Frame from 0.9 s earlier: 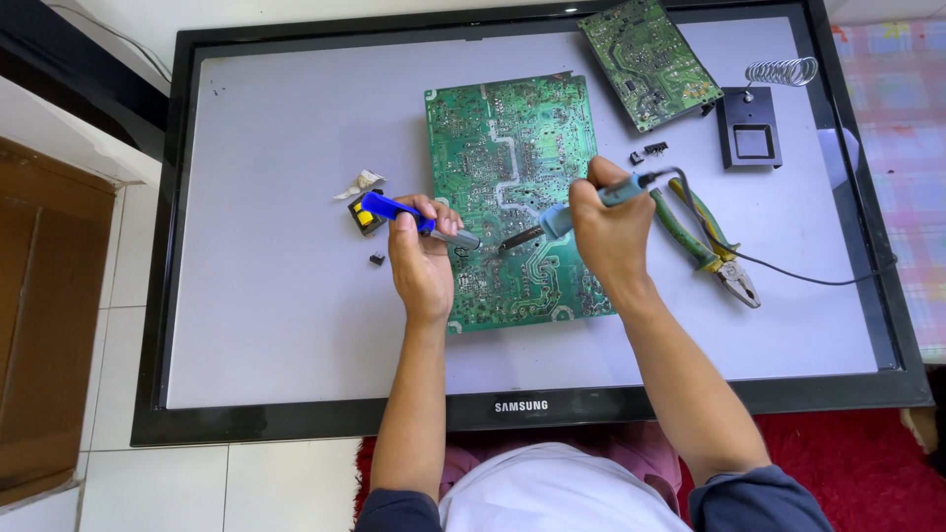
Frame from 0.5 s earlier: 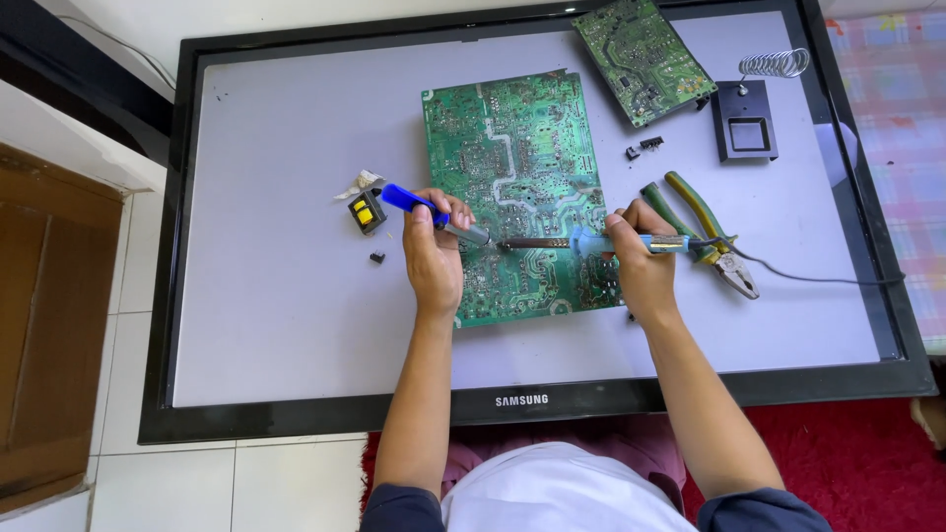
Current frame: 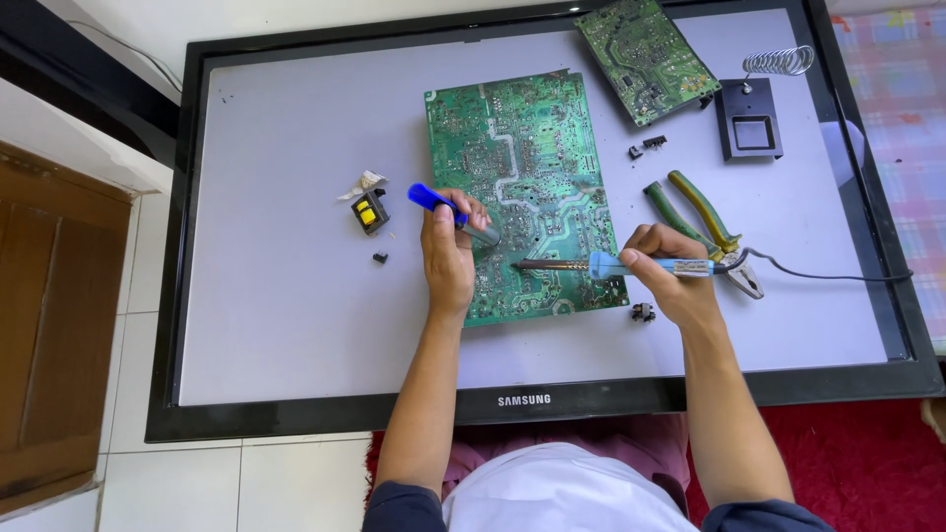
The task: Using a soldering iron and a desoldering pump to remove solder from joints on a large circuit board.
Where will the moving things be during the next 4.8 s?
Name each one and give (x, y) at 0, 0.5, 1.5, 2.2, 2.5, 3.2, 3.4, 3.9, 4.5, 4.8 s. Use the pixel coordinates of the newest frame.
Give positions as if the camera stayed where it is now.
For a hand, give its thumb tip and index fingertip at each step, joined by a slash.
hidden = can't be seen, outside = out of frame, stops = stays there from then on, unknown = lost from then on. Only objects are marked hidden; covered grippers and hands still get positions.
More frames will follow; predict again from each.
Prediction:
light blue soldering iron: (612, 266) (632, 243) (594, 233) (581, 272) (567, 294) (601, 272) (601, 248) (605, 235) (606, 244) (595, 254)
blue and grey desoldering pump: (455, 217) (474, 224) (435, 254) (434, 227) (433, 227) (423, 231) stops
left hand: (439, 207)/(467, 211) (492, 222)/(494, 223) (406, 251)/(452, 271) (433, 222)/(455, 230) (430, 222)/(453, 230) (419, 226)/(446, 235) stops
right hand: (618, 252)/(636, 269) (652, 217)/(659, 245) (607, 213)/(622, 232) (578, 287)/(593, 293) (570, 310)/(576, 319) (619, 257)/(629, 286) (623, 225)/(634, 253) (628, 206)/(638, 231) (630, 217)/(638, 247) (621, 227)/(628, 261)

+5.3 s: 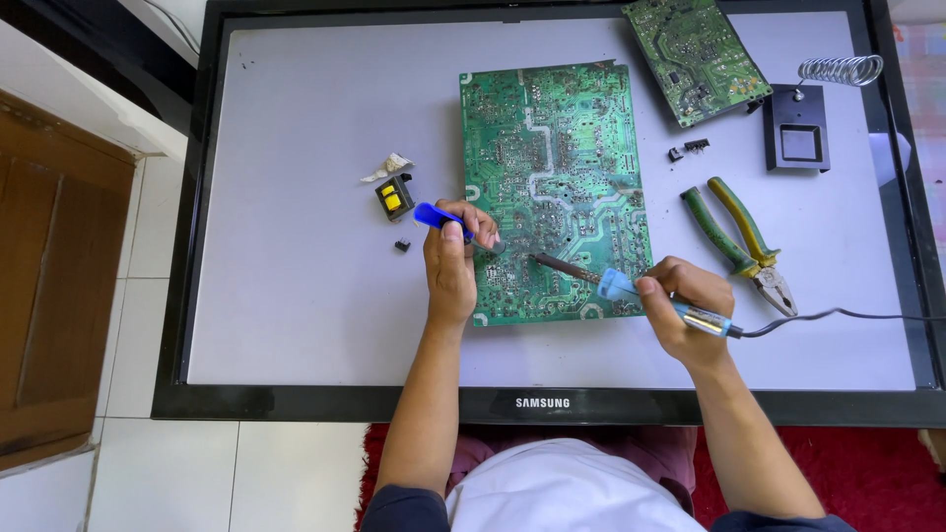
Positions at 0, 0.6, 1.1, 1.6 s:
light blue soldering iron: (625, 288) (627, 260) (586, 217) (576, 218)
right hand: (636, 271)/(657, 311) (646, 235)/(658, 273) (601, 193)/(614, 217) (592, 193)/(622, 205)

